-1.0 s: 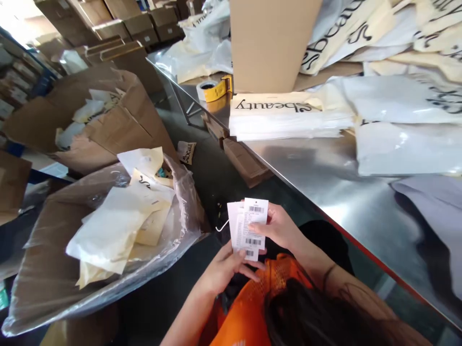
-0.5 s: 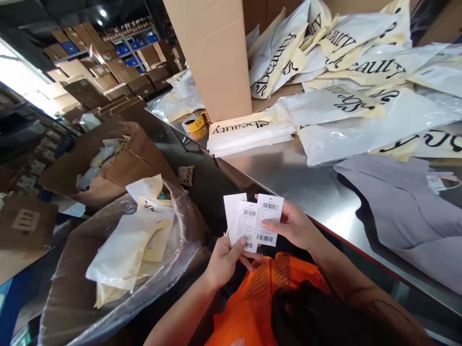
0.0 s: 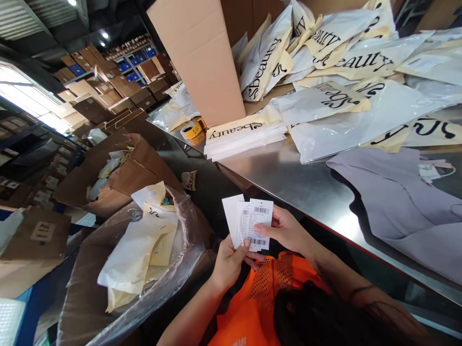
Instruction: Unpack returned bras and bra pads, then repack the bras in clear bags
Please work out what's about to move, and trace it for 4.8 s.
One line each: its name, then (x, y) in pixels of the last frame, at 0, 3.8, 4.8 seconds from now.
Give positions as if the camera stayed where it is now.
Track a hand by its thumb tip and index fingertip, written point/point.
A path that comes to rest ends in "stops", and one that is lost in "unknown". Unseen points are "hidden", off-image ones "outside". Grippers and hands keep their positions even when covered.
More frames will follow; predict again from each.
lilac bra: (406, 202) (406, 202) (378, 217)
left hand: (250, 238)/(250, 237) (298, 200)/(317, 197) (374, 198)/(368, 203)
right hand: (254, 227)/(251, 214) outside outside

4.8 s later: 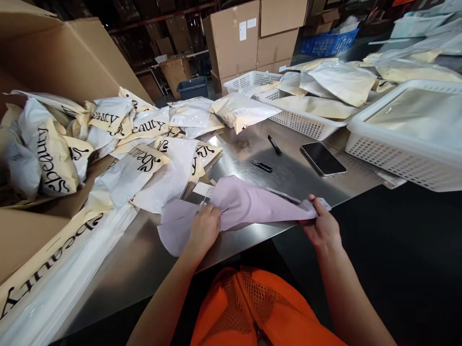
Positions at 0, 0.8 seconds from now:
lilac bra: (232, 205) (218, 222)
left hand: (215, 213)/(218, 215) (89, 274)/(84, 281)
right hand: (314, 195)/(311, 199) (302, 175)/(292, 170)

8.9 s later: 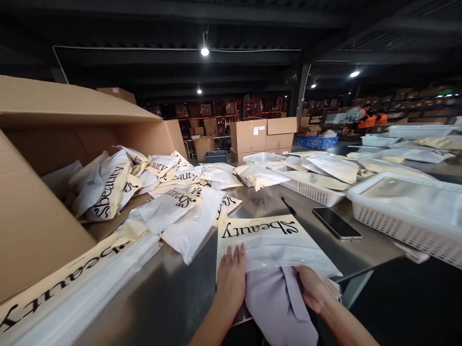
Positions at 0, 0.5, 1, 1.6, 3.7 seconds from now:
lilac bra: (276, 304) hidden hidden (261, 273) hidden
clear bag with cream beauty logo strip: (271, 245) (256, 250) (253, 250) (250, 248) (256, 276)
left hand: (234, 271)/(243, 248) (229, 279)/(236, 249) (254, 293)/(252, 265) (243, 263)/(235, 246) (211, 308)/(213, 329)

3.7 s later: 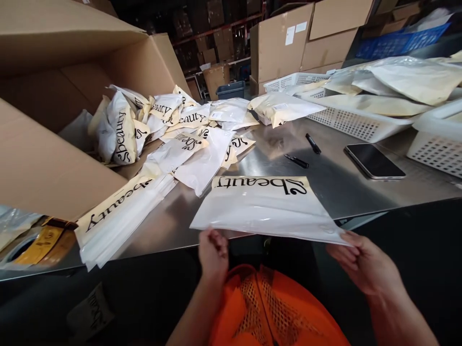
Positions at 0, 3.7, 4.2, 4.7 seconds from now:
filled white and cream beauty package: (177, 150) (172, 151) (203, 130) (213, 161)
left hand: (216, 227)/(218, 238) (183, 170)/(178, 160) (167, 72)/(176, 73) unknown

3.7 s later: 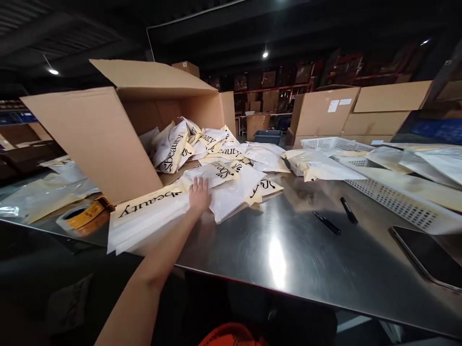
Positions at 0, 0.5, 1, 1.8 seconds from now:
filled white and cream beauty package: (207, 176) (241, 168) (242, 199) (245, 253)
left hand: (211, 194)/(210, 185) (232, 128)/(236, 129) unknown

